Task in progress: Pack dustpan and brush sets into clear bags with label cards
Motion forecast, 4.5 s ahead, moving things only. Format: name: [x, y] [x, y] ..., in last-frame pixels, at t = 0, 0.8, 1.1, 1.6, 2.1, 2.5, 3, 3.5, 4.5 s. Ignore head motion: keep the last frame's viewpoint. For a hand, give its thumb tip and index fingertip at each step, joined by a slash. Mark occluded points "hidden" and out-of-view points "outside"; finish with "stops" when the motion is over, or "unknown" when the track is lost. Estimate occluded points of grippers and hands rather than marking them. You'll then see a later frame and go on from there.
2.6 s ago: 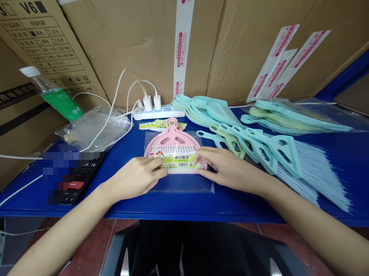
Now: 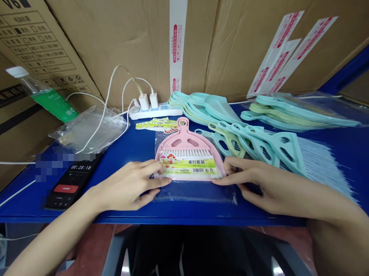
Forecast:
left hand: [154, 188]/[171, 184] [154, 185]/[170, 182] [153, 182]/[153, 187] [166, 180]/[171, 180] [168, 172]/[170, 178] [164, 166]/[164, 174] [162, 168]/[160, 175] [154, 165]/[159, 165] [158, 170]/[179, 168]
right hand: [238, 185]/[211, 191] [223, 190]/[206, 183] [221, 190]/[207, 185] [215, 184]/[208, 185] [212, 174]/[213, 186] [213, 165]/[213, 175] [214, 163]/[206, 162] [218, 161]/[207, 164] [220, 153]/[214, 156]

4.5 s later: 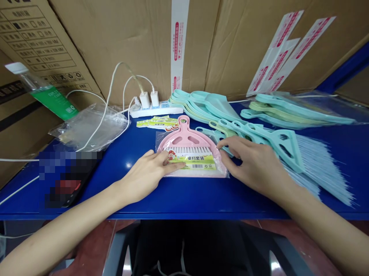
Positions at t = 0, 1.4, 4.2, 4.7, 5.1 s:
left hand: [159, 166]/[180, 165] [159, 167]/[182, 165] [150, 165]/[159, 168] [149, 165]/[159, 168] [152, 163]/[156, 168]
right hand: [221, 149]/[215, 153] [205, 163]/[193, 169] unknown

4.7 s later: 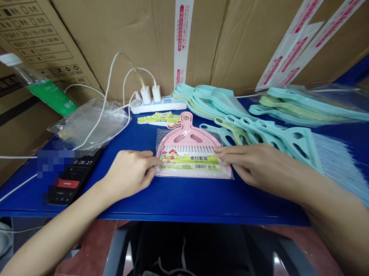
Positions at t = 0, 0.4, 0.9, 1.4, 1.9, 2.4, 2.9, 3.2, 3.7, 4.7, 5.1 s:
left hand: [150, 164]/[160, 166] [153, 162]/[158, 167] [167, 171]/[184, 164] [159, 163]/[175, 163] [150, 157]/[166, 162] [147, 156]/[160, 164] [155, 161]/[166, 160] [165, 169]/[185, 162] [168, 166]/[181, 163] [153, 159]/[166, 164] [151, 158]/[167, 162]

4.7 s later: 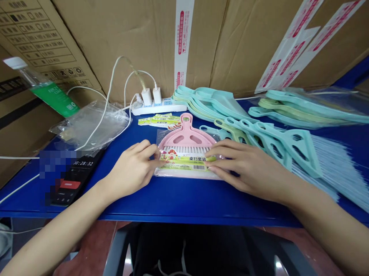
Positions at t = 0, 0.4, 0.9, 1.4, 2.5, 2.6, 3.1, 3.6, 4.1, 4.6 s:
left hand: [154, 160]/[166, 165] [152, 159]/[168, 163] [151, 158]/[167, 163] [151, 158]/[168, 163] [165, 178]/[182, 175] [166, 178]/[183, 175] [164, 177]/[181, 172] [161, 154]/[160, 149] [156, 156]/[163, 142] [158, 157]/[164, 144]
right hand: [210, 164]/[204, 169] [215, 161]/[212, 169] [222, 162]/[218, 170] [222, 159]/[219, 170] [200, 173]/[187, 164] [201, 173]/[187, 163] [202, 170]/[190, 163] [213, 161]/[199, 157] [220, 157]/[201, 136] [220, 157]/[203, 143]

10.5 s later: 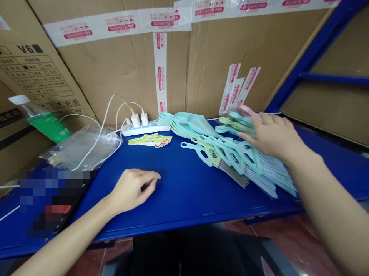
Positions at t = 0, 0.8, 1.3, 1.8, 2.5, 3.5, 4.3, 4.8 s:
pink dustpan and brush set in clear bag with label card: [253, 115] [264, 121] stops
light blue dustpan: [195, 123] [195, 123] [197, 122] [196, 123] [172, 154] [172, 175] [174, 181] [173, 182]
light blue hand brush with white bristles: [239, 161] [239, 161] [239, 161] [244, 162] [244, 163] [241, 166] [177, 181] [174, 172]
left hand: [155, 178]/[160, 182] [178, 169]/[174, 172] [200, 131]/[204, 131] [198, 126]/[198, 130] [161, 172]/[166, 174] [157, 195]/[163, 200] [137, 161]/[137, 165] [142, 166]/[142, 173]
right hand: [233, 130]/[240, 119] [230, 144]/[222, 141] [230, 142]/[215, 136] [222, 155]/[207, 140] [216, 164]/[204, 142] [209, 152]/[193, 146] [146, 178]/[138, 168] [145, 175]/[138, 166]

